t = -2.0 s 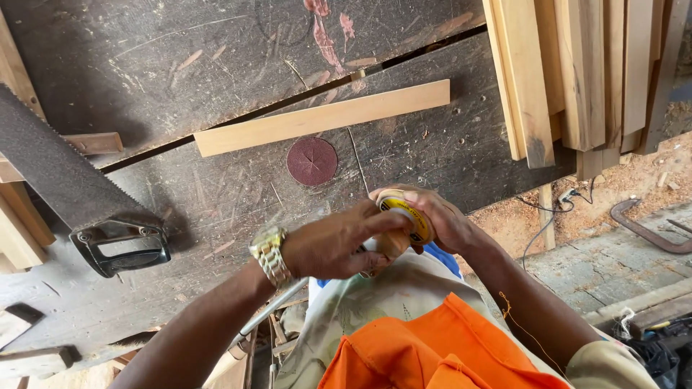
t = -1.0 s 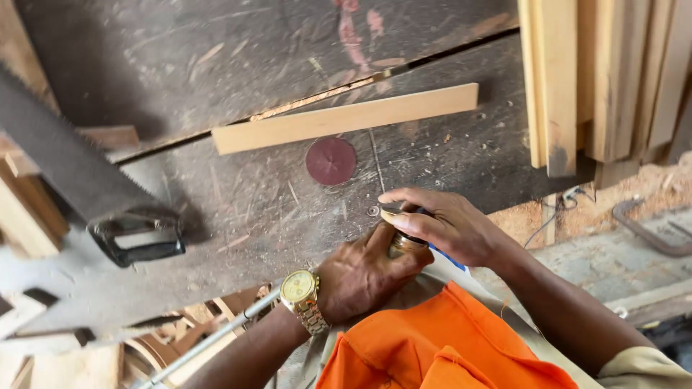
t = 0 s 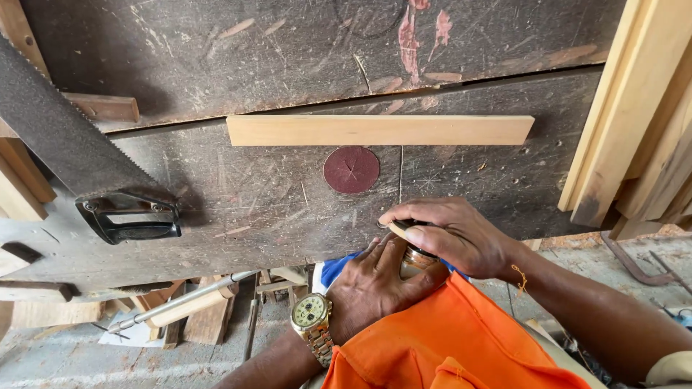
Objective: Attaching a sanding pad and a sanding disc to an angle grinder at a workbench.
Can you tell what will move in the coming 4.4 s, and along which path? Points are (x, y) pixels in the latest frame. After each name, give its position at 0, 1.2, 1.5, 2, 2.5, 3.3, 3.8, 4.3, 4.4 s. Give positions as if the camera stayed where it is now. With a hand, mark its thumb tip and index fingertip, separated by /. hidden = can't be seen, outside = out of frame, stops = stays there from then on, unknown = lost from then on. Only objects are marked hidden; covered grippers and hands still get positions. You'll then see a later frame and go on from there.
green angle grinder: (417, 258) (418, 265) (415, 267) (419, 282) (436, 321) (417, 353) (415, 339) (423, 338) (416, 338)
yellow backing pad: (405, 233) (416, 246) (419, 250) (425, 257) (431, 289) (412, 303) (411, 298) (414, 286) (408, 279)
worn gray-brown sanding disc: hidden hidden hidden (445, 272) (481, 342) (456, 371) (447, 342) (468, 354) (466, 354)
round metal lock nut: hidden hidden hidden hidden hidden (516, 176) (582, 204) stops
left hand: (418, 296)/(446, 268) (426, 299)/(446, 267) (420, 308)/(440, 276) (424, 317)/(444, 289) (426, 337)/(450, 316) (392, 334)/(428, 336) (388, 335)/(425, 334) (400, 332)/(432, 332) (394, 324)/(425, 321)
right hand: (415, 235)/(392, 223) (432, 247)/(399, 230) (410, 250)/(383, 238) (463, 260)/(445, 247) (441, 302)/(442, 294) (449, 205)/(444, 196) (469, 307)/(449, 243) (410, 267)/(389, 242) (410, 258)/(392, 236)

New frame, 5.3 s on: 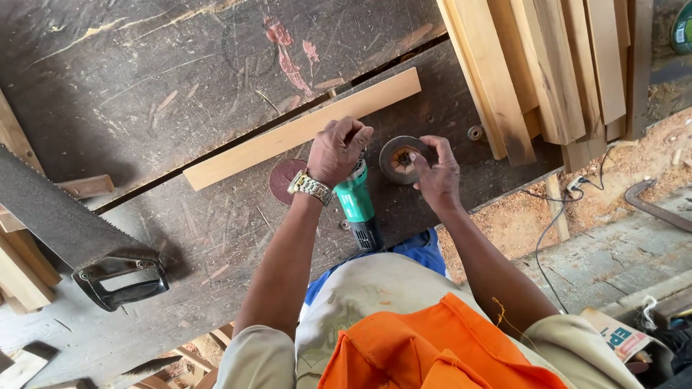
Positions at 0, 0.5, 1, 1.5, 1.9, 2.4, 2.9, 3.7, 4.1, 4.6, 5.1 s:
green angle grinder: (356, 201) (368, 186) (389, 207) (389, 207) (389, 207) (389, 207) (389, 207) (365, 192) (339, 216) (366, 196) (359, 206)
maroon sanding disc: (288, 180) (288, 180) (305, 179) (309, 181) (353, 195) (395, 190) (393, 194) (300, 192) (287, 207) (334, 202) (307, 203)
yellow backing pad: (401, 163) (406, 148) (406, 148) (413, 142) (425, 150) (400, 189) (391, 189) (298, 186) (286, 200) (335, 197) (307, 197)
worn gray-brown sanding disc: (405, 160) (420, 147) (454, 169) (456, 177) (458, 185) stops
left hand: (369, 130)/(362, 135) (358, 144)/(351, 124) (308, 178)/(276, 145) (310, 177)/(280, 167) (333, 180)/(332, 170) (386, 167)/(380, 155) (382, 187)/(375, 157) (291, 193)/(277, 170) (282, 205)/(268, 185) (330, 198)/(325, 180) (307, 203)/(297, 182)
right hand: (409, 155)/(419, 143) (429, 145)/(441, 140) (458, 160)/(473, 146) (422, 144)/(438, 123) (436, 142)/(444, 132) (423, 173)/(406, 158) (400, 186)/(402, 162) (349, 210)/(372, 178) (331, 225)/(349, 190) (348, 216)/(374, 187) (361, 212)/(377, 187)

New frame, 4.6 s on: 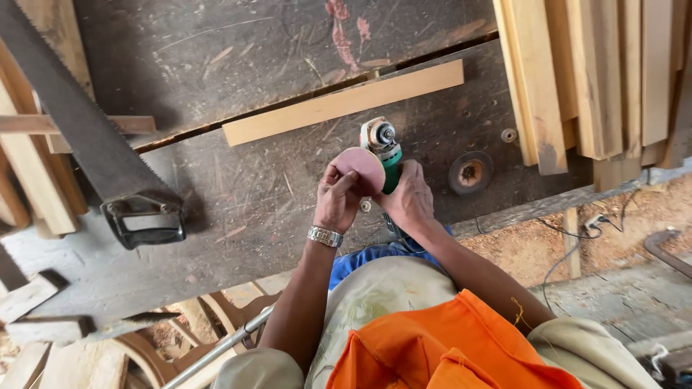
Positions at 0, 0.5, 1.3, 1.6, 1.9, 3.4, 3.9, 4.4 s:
maroon sanding disc: (358, 173) (334, 166) (374, 138) stops
yellow backing pad: (359, 171) (334, 164) (373, 137) hidden hidden hidden hidden hidden
left hand: (353, 173)/(350, 157) (332, 172)/(325, 152) (361, 140)/(356, 111) (363, 140)/(357, 113) (361, 141)/(358, 113) (362, 138)/(354, 108) (364, 136)/(352, 112) (366, 136)/(358, 108)
right hand: (368, 194)/(397, 169) (382, 188)/(399, 168) (380, 139)/(385, 134) (379, 136)/(385, 132) (378, 137)/(384, 132) (381, 136)/(391, 123) (380, 133)/(394, 125) (378, 132)/(391, 128)

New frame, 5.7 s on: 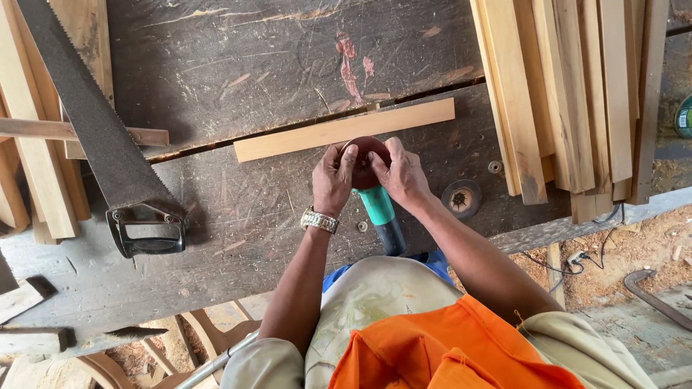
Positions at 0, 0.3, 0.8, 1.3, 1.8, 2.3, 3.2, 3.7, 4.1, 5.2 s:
maroon sanding disc: (364, 162) (367, 165) (372, 167) (370, 165) (366, 161) (371, 158) (376, 158) stops
round metal lock nut: (494, 166) (494, 166) (494, 166) (496, 165) (498, 163) (454, 157) (368, 155) (365, 158) stops
left hand: (353, 150)/(351, 147) (349, 147)/(357, 151) (354, 146)/(355, 155) (343, 151)/(348, 149) (354, 191)/(350, 165) (378, 193)/(369, 171) (383, 192)/(363, 163) (384, 191)/(363, 161) (385, 189)/(364, 159) (384, 186)/(369, 156)
right hand: (371, 155)/(384, 153) (375, 155)/(386, 155) (380, 161)/(389, 162) (476, 151)/(480, 147) (498, 171)/(498, 154) (460, 153)/(463, 151) (377, 166)/(377, 164) (378, 163)/(370, 146) (376, 166)/(369, 150) (381, 157)/(371, 146)

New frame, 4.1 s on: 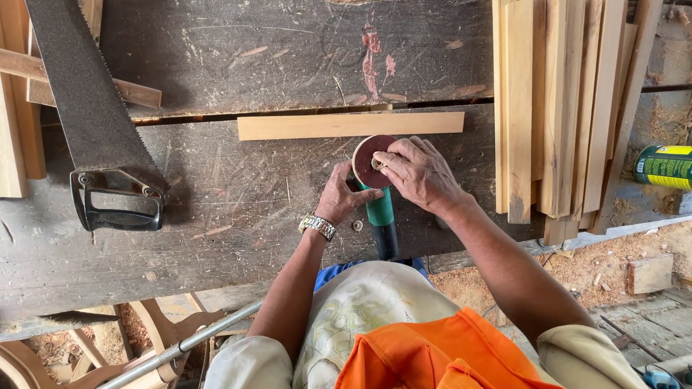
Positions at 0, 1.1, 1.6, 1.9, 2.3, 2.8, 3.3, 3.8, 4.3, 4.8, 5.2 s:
green angle grinder: (378, 205) (379, 206) (377, 207) (377, 204) (371, 206) (364, 214) (362, 210) (364, 213) (361, 212) (365, 215) (369, 215)
maroon sanding disc: (377, 161) (378, 162) (377, 162) (393, 164) (409, 167) (408, 170) (406, 169) (407, 169) (412, 178) (418, 182) (423, 183)
yellow backing pad: (374, 161) (374, 162) (374, 162) (375, 165) (391, 164) (390, 164) (389, 161) (388, 160) (392, 169) (401, 173) (406, 171)
round metal lock nut: (378, 162) (374, 160) (377, 162) (392, 163) (406, 168) (418, 176) (425, 180) (431, 184) (431, 194) (439, 198) (446, 201)
left hand: (380, 196)/(362, 161) (380, 193)/(368, 159) (380, 192)/(367, 158) (388, 193)/(368, 157) (393, 191)/(380, 150) (387, 196)/(382, 156) (385, 195)/(381, 153) (386, 196)/(382, 150) (385, 198)/(384, 152) (392, 203)/(390, 155) (394, 207)/(395, 154)
right hand: (382, 172)/(379, 154) (390, 164)/(382, 150) (386, 157)/(360, 140) (397, 159)/(370, 149) (430, 175)/(448, 181) (459, 183)/(461, 185) (451, 167)/(450, 142) (459, 159)/(458, 126) (429, 184)/(442, 166) (442, 187)/(454, 178) (438, 186)/(423, 174)

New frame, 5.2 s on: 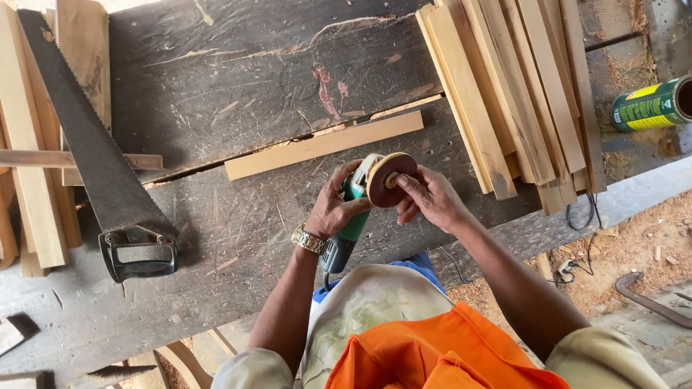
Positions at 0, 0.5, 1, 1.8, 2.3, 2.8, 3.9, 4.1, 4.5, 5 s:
green angle grinder: (351, 218) (356, 225) (354, 219) (354, 221) (353, 224) (356, 236) (361, 231) (365, 212) (372, 193) (369, 225)
maroon sanding disc: (393, 180) (401, 190) (397, 182) (395, 184) (399, 187) hidden (394, 209) (397, 198) (410, 172) hidden
yellow backing pad: (375, 174) (383, 182) (378, 176) (377, 179) (382, 181) hidden (386, 209) (391, 194) (406, 171) (423, 190)
left hand: (372, 206)/(363, 163) (379, 214)/(373, 170) (377, 208)/(369, 165) (378, 209)/(370, 169) (378, 209)/(368, 168) (377, 221)/(380, 198) (393, 217)/(377, 178) (393, 203)/(371, 165) (396, 196)/(371, 157) (376, 205)/(388, 189)
right hand: (404, 178)/(392, 173) (402, 197)/(408, 184) (397, 179)/(398, 149) (385, 179)/(392, 162) (413, 180)/(401, 179) (359, 230)/(349, 181) (370, 183)/(388, 188) (394, 154)/(400, 168) (428, 124)/(417, 156) (421, 133)/(420, 173)

